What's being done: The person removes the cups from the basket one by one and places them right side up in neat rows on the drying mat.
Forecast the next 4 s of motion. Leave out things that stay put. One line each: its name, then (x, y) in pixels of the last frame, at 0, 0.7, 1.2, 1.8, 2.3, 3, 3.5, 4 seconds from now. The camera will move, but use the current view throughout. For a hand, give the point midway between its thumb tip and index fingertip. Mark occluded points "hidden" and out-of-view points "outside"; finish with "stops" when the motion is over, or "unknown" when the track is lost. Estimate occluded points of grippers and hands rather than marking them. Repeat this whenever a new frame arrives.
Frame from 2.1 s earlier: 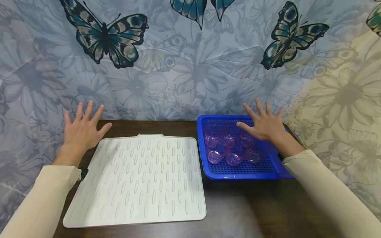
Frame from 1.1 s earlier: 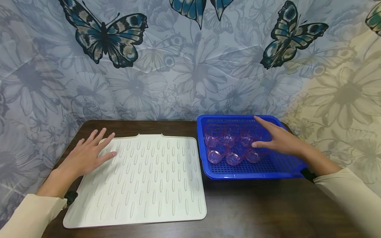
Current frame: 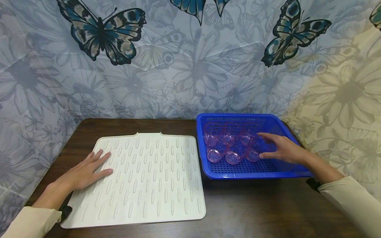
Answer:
clear pink cup: (255, 150) (257, 149) (259, 141) (245, 131) (216, 134) (188, 157) (184, 170) (184, 175)
right hand: (264, 145) (264, 143) (266, 137) (252, 128) (222, 133) (192, 157) (187, 168) (186, 173)

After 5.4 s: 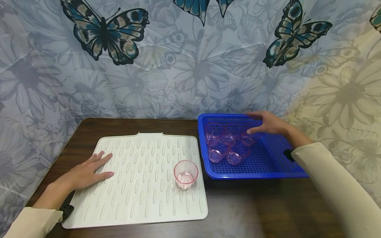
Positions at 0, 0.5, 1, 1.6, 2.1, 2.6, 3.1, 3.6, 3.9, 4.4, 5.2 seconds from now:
clear pink cup: (249, 136) (249, 136) (251, 134) (251, 128) (248, 115) (234, 109) (212, 107) (192, 114) (185, 123) (182, 135) (183, 139)
right hand: (252, 123) (258, 128) (259, 131) (259, 120) (256, 110) (243, 102) (220, 101) (197, 109) (189, 119) (186, 131) (187, 136)

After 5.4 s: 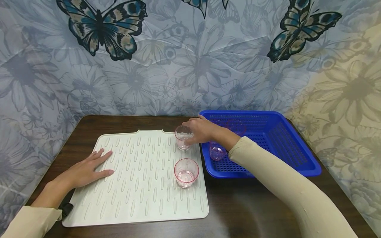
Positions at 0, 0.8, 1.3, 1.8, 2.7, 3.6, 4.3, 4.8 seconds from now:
clear pink cup: (239, 155) (239, 155) (239, 155) (240, 151) (244, 134) (203, 127) (170, 143) (158, 162)
right hand: (188, 134) (232, 119) (249, 140) (248, 146) (250, 128) (211, 121) (174, 141) (163, 160)

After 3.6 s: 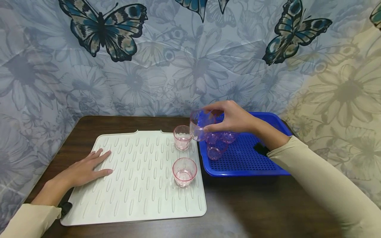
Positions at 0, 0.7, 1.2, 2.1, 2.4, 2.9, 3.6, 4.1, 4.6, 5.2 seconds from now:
clear pink cup: (202, 126) (169, 142) (157, 161) (158, 171) stops
clear pink cup: (229, 137) (229, 137) (229, 137) (229, 137) (229, 137) (229, 137) (229, 137) (230, 131) (232, 126) (228, 113)
right hand: (208, 120) (173, 140) (162, 158) (162, 169) (162, 167) (201, 128) (235, 124) (237, 127) (239, 120) (235, 107)

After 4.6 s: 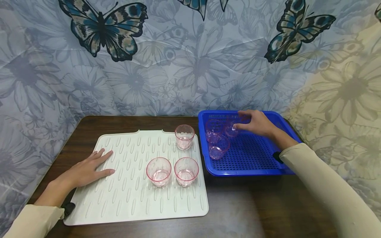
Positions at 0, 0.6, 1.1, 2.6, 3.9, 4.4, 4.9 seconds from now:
clear pink cup: (233, 126) (229, 112) (209, 106) (162, 131) (161, 138) stops
right hand: (241, 119) (236, 106) (215, 101) (165, 128) (164, 132) (186, 118) (218, 129)

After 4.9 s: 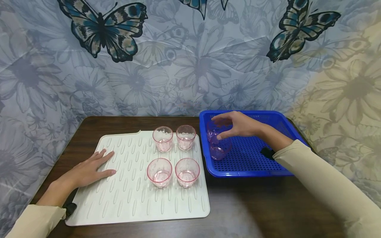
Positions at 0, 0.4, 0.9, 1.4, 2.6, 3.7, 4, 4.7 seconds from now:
clear pink cup: (220, 149) (220, 149) (220, 148) (221, 147) (204, 127) (143, 148) (135, 157) (129, 168)
right hand: (220, 129) (230, 139) (226, 145) (226, 142) (209, 123) (147, 146) (140, 154) (134, 164)

